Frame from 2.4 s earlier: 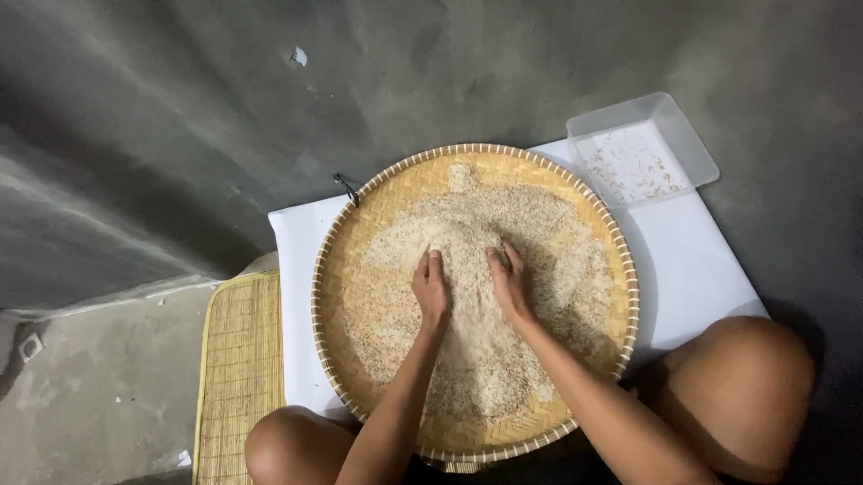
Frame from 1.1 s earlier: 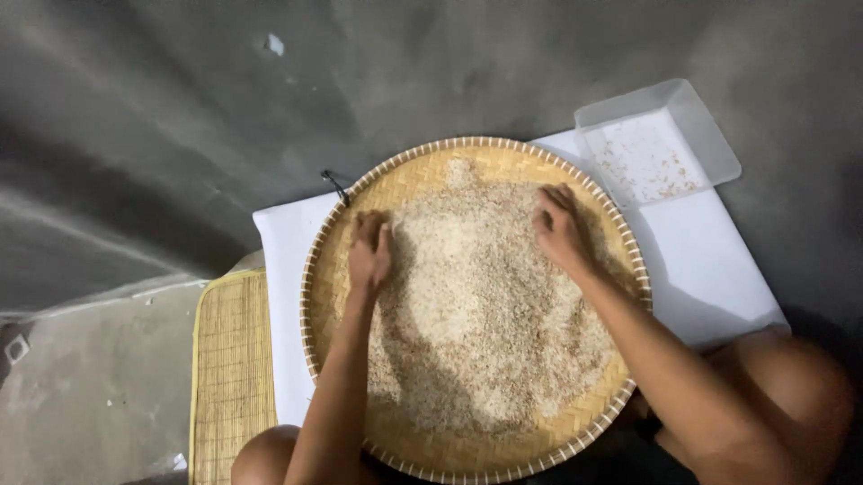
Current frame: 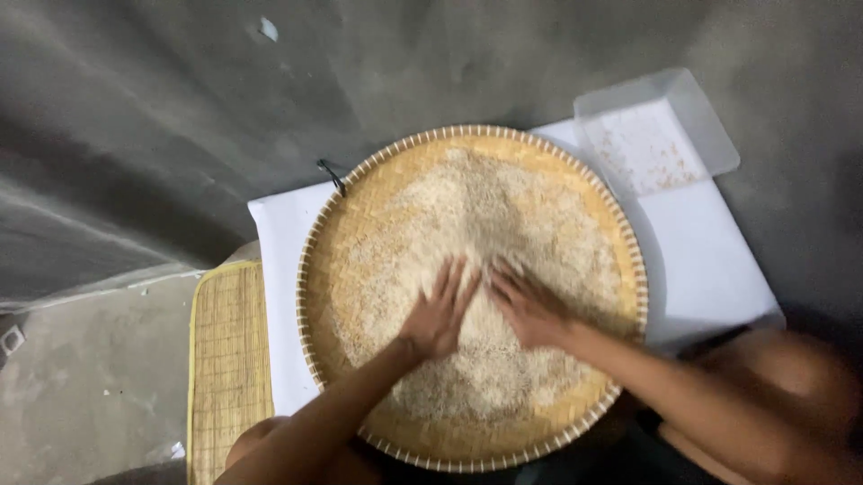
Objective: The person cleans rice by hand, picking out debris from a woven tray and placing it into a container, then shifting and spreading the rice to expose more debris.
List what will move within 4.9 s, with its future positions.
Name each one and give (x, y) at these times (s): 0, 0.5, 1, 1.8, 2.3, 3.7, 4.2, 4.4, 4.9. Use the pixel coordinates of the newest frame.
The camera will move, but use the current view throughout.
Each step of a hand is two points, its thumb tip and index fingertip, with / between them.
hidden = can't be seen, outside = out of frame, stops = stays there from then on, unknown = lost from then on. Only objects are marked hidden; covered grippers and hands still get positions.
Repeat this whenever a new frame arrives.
left hand: (444, 325)/(478, 271) (419, 277)/(409, 221) (442, 289)/(415, 261) (429, 200)/(437, 194) (454, 290)/(456, 287) (480, 348)/(472, 295) (445, 325)/(471, 258) (436, 302)/(446, 248) (494, 391)/(474, 313)
right hand: (506, 311)/(486, 285) (526, 253)/(516, 196) (510, 272)/(522, 242) (487, 204)/(481, 195) (506, 277)/(496, 259) (489, 339)/(473, 288) (522, 287)/(484, 243) (532, 276)/(498, 224) (507, 382)/(486, 310)

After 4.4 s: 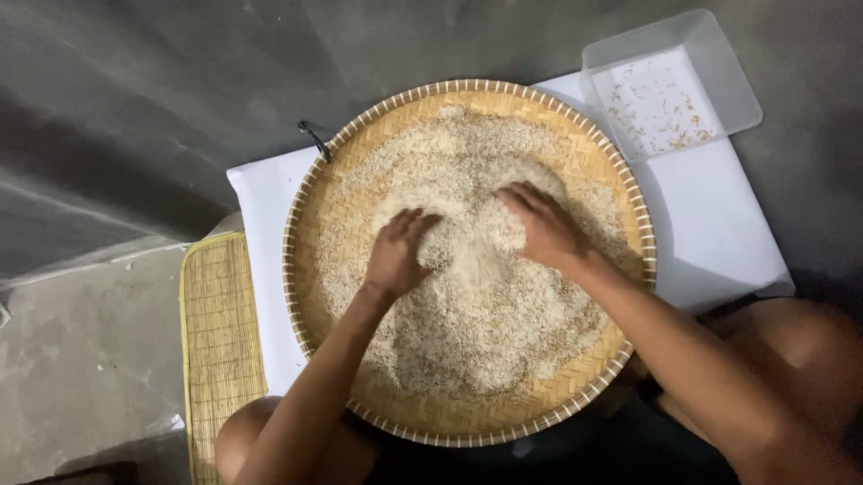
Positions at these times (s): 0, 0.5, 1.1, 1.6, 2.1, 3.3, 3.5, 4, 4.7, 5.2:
left hand: (431, 271)/(441, 214) (491, 360)/(470, 281) (442, 278)/(447, 218) (458, 295)/(455, 238) (463, 241)/(451, 201) (451, 269)/(461, 255) (456, 269)/(460, 259) (461, 266)/(468, 261) (452, 302)/(456, 303) (459, 298)/(458, 300)
right hand: (531, 243)/(496, 188) (504, 351)/(483, 278) (515, 258)/(494, 224) (506, 271)/(485, 237) (497, 249)/(477, 205) (486, 295)/(486, 293) (483, 297)/(485, 295) (480, 287)/(478, 287) (502, 277)/(493, 277) (502, 283)/(493, 280)

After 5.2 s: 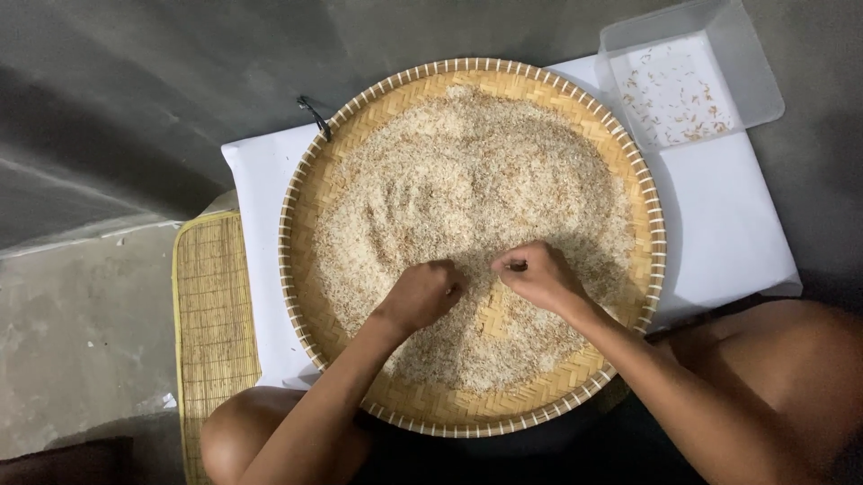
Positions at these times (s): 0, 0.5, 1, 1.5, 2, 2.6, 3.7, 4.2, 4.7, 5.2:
left hand: (458, 288)/(457, 290) (432, 242)/(445, 244) (435, 240)/(447, 243) (433, 240)/(445, 241) (434, 240)/(447, 238) (441, 241)/(453, 239) (436, 240)/(449, 237) (435, 236)/(448, 231) stops
right hand: (503, 274)/(493, 270) (498, 295)/(491, 291) (495, 294)/(500, 299) (495, 276)/(494, 278) (551, 215)/(553, 233) (521, 308)/(511, 306) (508, 291)/(508, 299) (482, 343)/(475, 352) (472, 369)/(477, 373) (473, 315)/(471, 315)

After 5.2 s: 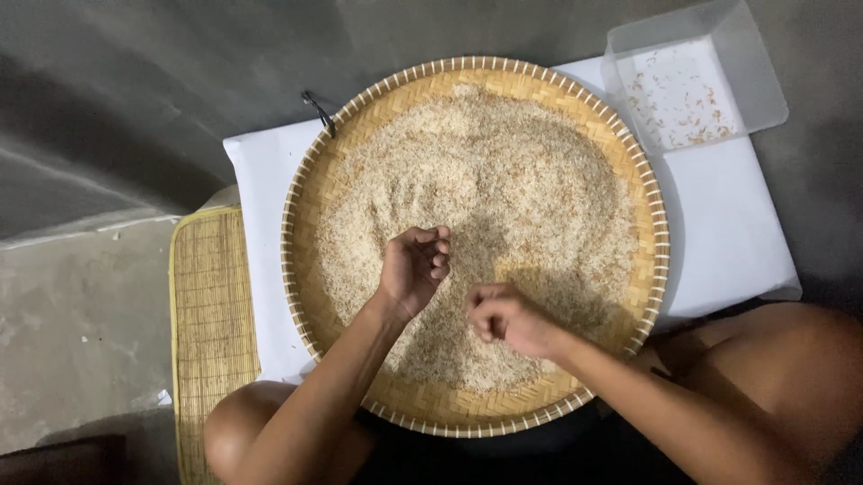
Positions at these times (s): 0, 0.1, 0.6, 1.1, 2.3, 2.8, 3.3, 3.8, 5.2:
left hand: (433, 232)/(446, 228) (429, 229)/(443, 226) (444, 210)/(445, 202) (453, 209)/(457, 203) (430, 180)/(445, 175) (416, 172)/(430, 169) (402, 171)/(418, 168) (409, 237)/(416, 236) (566, 96)/(576, 121)
right hand: (472, 314)/(470, 314) (496, 286)/(492, 284) (509, 247)/(499, 244) (516, 242)/(503, 238) (497, 167)/(497, 165) (448, 232)/(453, 235) (422, 243)/(426, 244) (478, 199)/(484, 210) (682, 79)/(671, 96)

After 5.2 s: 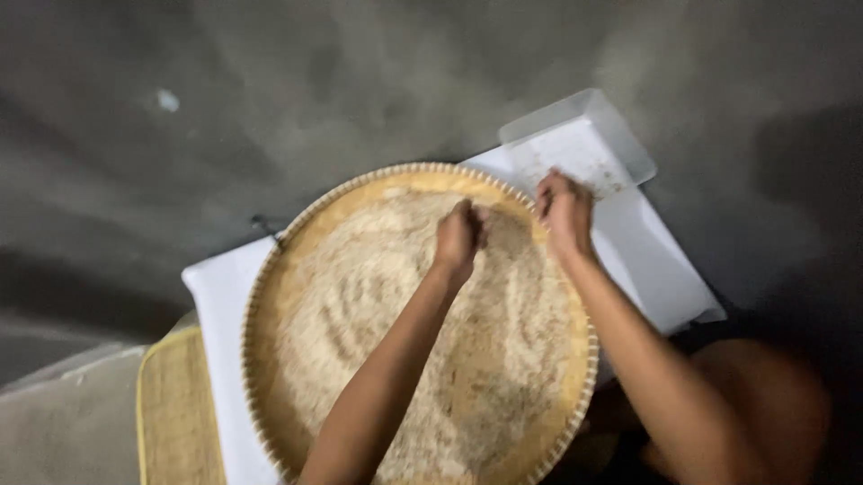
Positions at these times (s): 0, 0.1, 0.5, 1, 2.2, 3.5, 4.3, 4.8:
left hand: (465, 200)/(476, 218) (499, 156)/(516, 180) (567, 109)/(574, 126) (483, 178)/(487, 168) (355, 276)/(361, 263) (338, 242)/(335, 222) (398, 230)/(403, 234) (401, 333)/(403, 321)
right hand: (544, 177)/(540, 191) (586, 145)/(576, 162) (612, 127)/(596, 126) (540, 179)/(527, 175) (424, 253)/(436, 244) (458, 220)/(456, 198) (425, 237)/(423, 243) (455, 318)/(446, 300)

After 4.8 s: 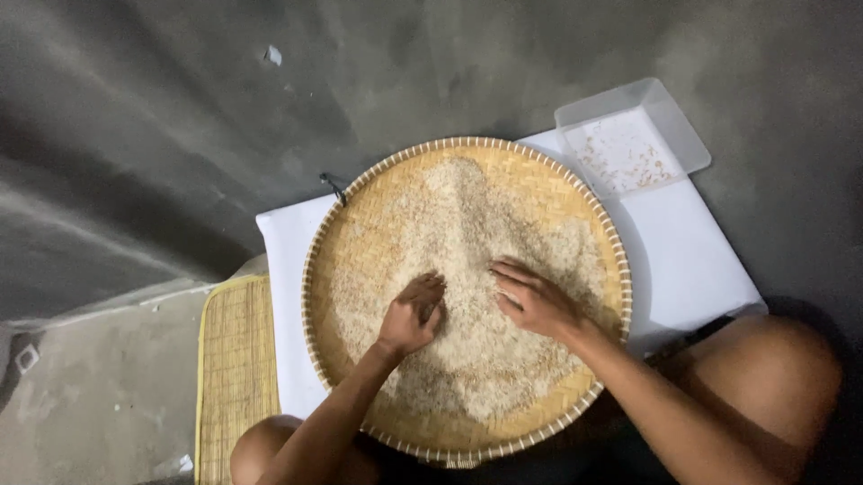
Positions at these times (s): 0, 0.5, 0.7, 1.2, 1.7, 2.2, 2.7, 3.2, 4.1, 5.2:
left hand: (441, 299)/(444, 288) (395, 296)/(385, 281) (419, 289)/(404, 275) (493, 399)/(478, 328) (458, 348)/(463, 294) (511, 244)/(503, 223) (446, 248)/(440, 228) (427, 258)/(431, 249) (432, 282)/(431, 280) (435, 284)/(435, 283)
right hand: (494, 290)/(487, 273) (524, 277)/(539, 255) (502, 274)/(516, 254) (502, 390)/(485, 311) (520, 313)/(500, 271) (503, 266)/(503, 244) (439, 299)/(449, 277) (503, 272)/(497, 270) (487, 276)/(478, 273) (467, 292)/(469, 287)

